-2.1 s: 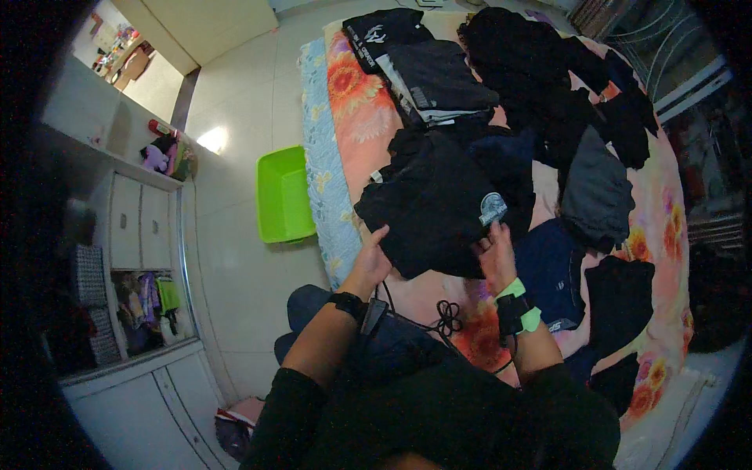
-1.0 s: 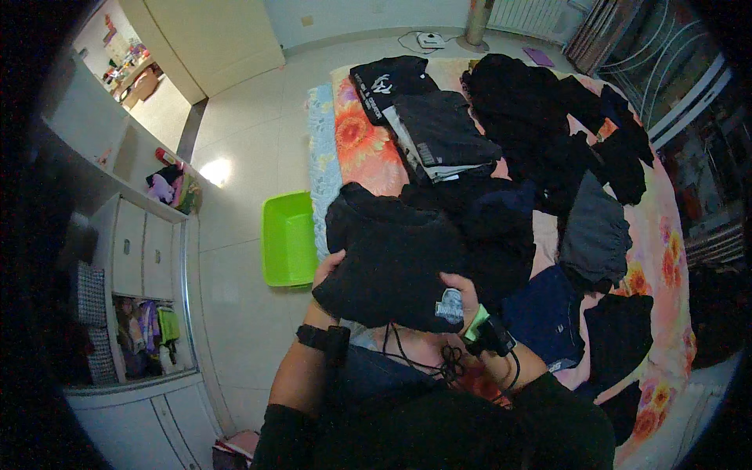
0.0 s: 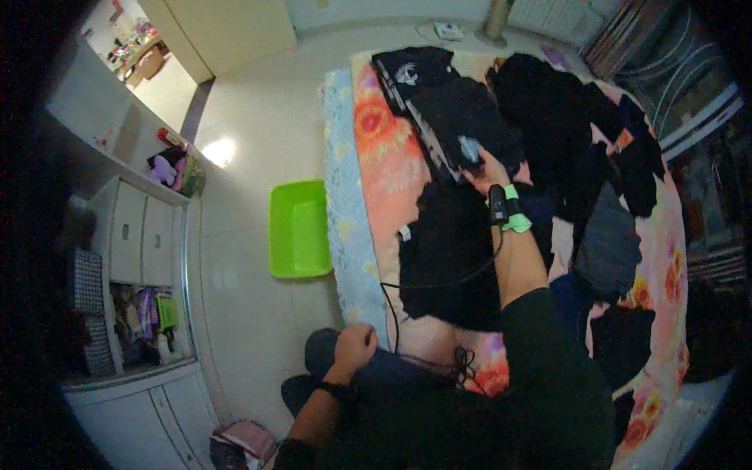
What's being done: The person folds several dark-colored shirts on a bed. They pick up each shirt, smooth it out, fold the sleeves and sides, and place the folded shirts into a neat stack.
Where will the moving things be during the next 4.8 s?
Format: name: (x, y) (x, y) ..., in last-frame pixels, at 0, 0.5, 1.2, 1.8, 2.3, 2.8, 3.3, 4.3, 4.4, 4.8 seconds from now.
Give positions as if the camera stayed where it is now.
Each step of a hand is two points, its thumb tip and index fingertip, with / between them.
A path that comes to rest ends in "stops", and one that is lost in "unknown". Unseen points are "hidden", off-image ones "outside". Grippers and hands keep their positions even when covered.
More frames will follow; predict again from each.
plain black garment: (456, 268) (456, 268) (467, 262) (425, 288) (433, 281) (418, 307) (418, 300) (416, 273) (418, 273) (403, 285)
left hand: (374, 335)/(372, 332) (381, 315)/(383, 308) (425, 284)/(432, 274) (394, 299)/(403, 291) (409, 303)/(405, 285) (365, 327)/(372, 322) (325, 327)/(328, 304) (306, 271)/(312, 269) (302, 271)/(307, 268) (292, 276)/(299, 269)
right hand: (478, 147)/(469, 149) (480, 333)/(477, 324) (473, 316)/(472, 283) (459, 295)/(477, 267) (449, 304)/(455, 284) (499, 260)/(523, 242) (554, 231)/(553, 221) (459, 298)/(453, 284) (467, 297)/(461, 285) (461, 341)/(459, 330)

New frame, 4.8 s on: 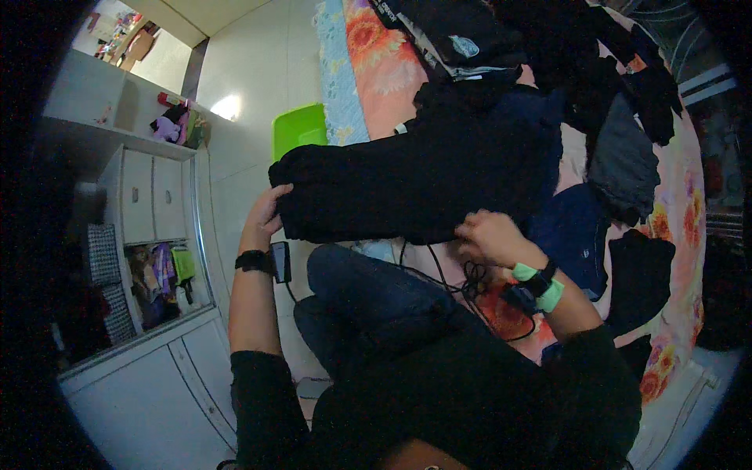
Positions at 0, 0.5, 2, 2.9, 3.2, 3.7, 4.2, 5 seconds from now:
plain black garment: (405, 190) (466, 186) (481, 180) (493, 194) (486, 197) (506, 204) (628, 182) (639, 168)
left hand: (288, 186)/(296, 180) (354, 171)/(369, 150) (462, 261)/(480, 229) (441, 198)/(435, 170) (447, 156)/(435, 132) (432, 142)/(428, 123) (384, 189)/(388, 186) (309, 235)/(314, 235)
right hand: (469, 247)/(466, 234) (366, 187)/(393, 140) (455, 193)/(454, 183) (513, 164)/(484, 166) (501, 179)/(472, 182) (558, 173)/(539, 168) (670, 170)/(664, 155) (602, 139)/(621, 126)

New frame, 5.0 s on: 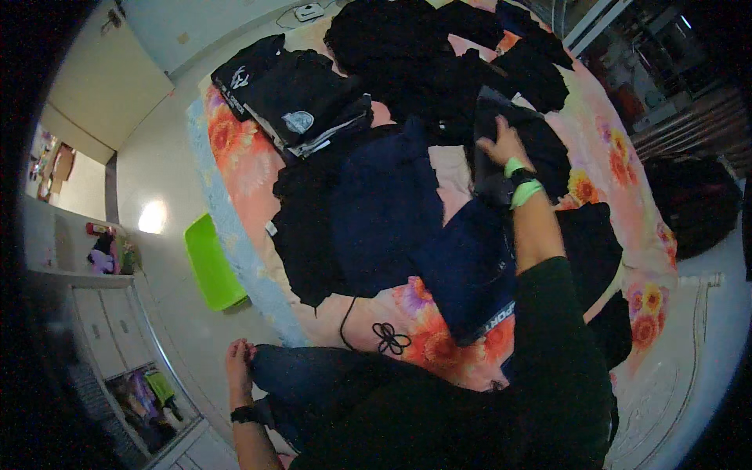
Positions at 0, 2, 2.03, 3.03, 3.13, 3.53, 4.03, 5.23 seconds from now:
plain black garment: (531, 153) (517, 166) stops
navy Adidas shirt: (384, 209) (271, 314) (268, 314) (287, 339) (285, 342) (272, 348) (255, 316) (307, 267)
left hand: (240, 341)/(245, 340) (240, 313)/(272, 293) (241, 315)/(272, 295) (271, 330)/(288, 317) (273, 339)/(289, 326) (236, 355)/(244, 344) (155, 362)/(157, 354) (272, 386)/(264, 377)
right hand: (482, 142)/(500, 118) (320, 402)/(314, 391) (321, 399)/(315, 389) (300, 322)/(297, 325) (298, 327)/(298, 330) (286, 295)/(279, 305) (361, 159)/(338, 163) (372, 219)/(383, 214)

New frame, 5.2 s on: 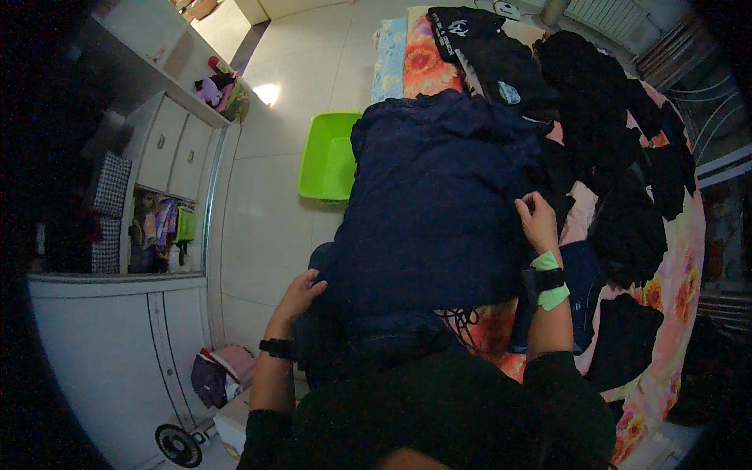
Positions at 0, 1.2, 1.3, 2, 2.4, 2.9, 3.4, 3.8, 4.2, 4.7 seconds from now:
navy Adidas shirt: (441, 206) (437, 200) (438, 202) (431, 190) (430, 175) (438, 170) (437, 168) (403, 195) (365, 187) (340, 195)
left hand: (326, 285)/(320, 274) (292, 248)/(309, 244) (286, 242)/(305, 238) (297, 244)/(304, 225) (336, 260)/(344, 245) (327, 271)/(318, 241) (358, 254)/(352, 230) (347, 203)/(345, 187) (347, 226)/(345, 209) (332, 290)/(331, 258)
right hand: (518, 203)/(525, 206) (507, 272)/(510, 258) (522, 255)/(522, 239) (553, 170)/(548, 155) (376, 243)/(367, 230) (385, 217)/(380, 210) (344, 224)/(347, 218) (340, 336)/(333, 331) (356, 305)/(348, 298) (388, 175)/(370, 169)

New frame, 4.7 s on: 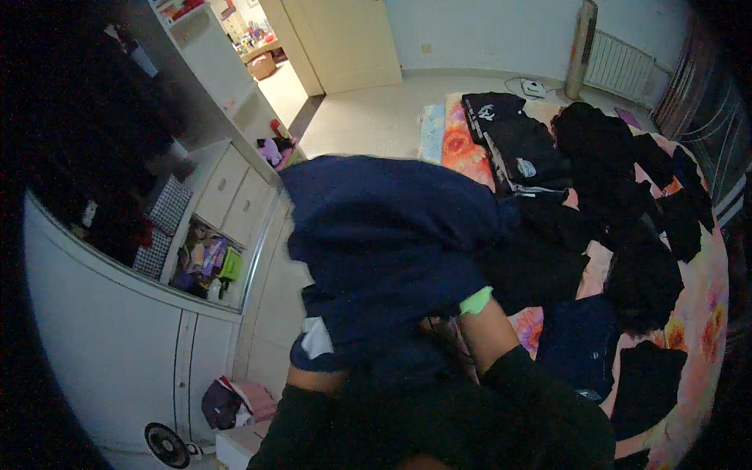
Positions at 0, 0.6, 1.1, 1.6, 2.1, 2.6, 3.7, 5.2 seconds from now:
navy Adidas shirt: (388, 241) (381, 288) (376, 304) (354, 262) (345, 277) (385, 340) (394, 341) (378, 331)
left hand: (372, 314)/(374, 293) (315, 299)/(342, 288) (288, 261)/(336, 254) (204, 262)/(217, 230) (277, 372)/(281, 346) (286, 406)/(286, 404) (305, 410)/(299, 398) (338, 407)/(336, 404)
right hand: (424, 228)/(411, 224) (466, 224)/(441, 221) (411, 287)/(396, 288) (538, 160)/(512, 150) (475, 294)/(475, 292) (529, 324)/(525, 318) (516, 294)/(519, 287) (483, 284)/(475, 280)

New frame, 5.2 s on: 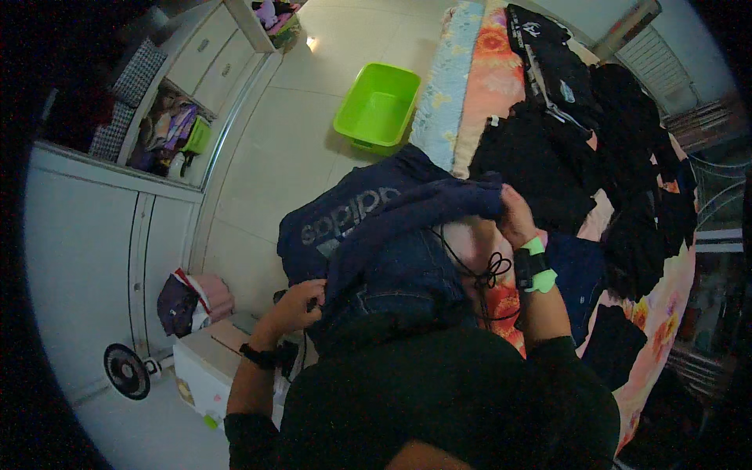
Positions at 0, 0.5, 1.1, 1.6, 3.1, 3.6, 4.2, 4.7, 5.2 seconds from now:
navy Adidas shirt: (376, 217) (385, 223) (394, 218) (386, 224) (377, 212) (383, 215) (373, 231) (367, 238) (346, 245)
left hand: (316, 310)/(314, 305) (335, 299)/(344, 282) (365, 280)/(364, 281) (298, 303)/(301, 299) (397, 240)/(374, 245) (402, 244)/(379, 247) (321, 302)/(319, 289) (323, 314)/(318, 300) (293, 314)/(290, 304)
right hand: (500, 189)/(491, 182) (525, 201)/(524, 191) (538, 170)/(530, 166) (513, 167)/(502, 167) (435, 204)/(428, 195) (426, 228)/(422, 205) (542, 184)/(550, 159) (493, 203)/(488, 192) (427, 269)/(416, 254)

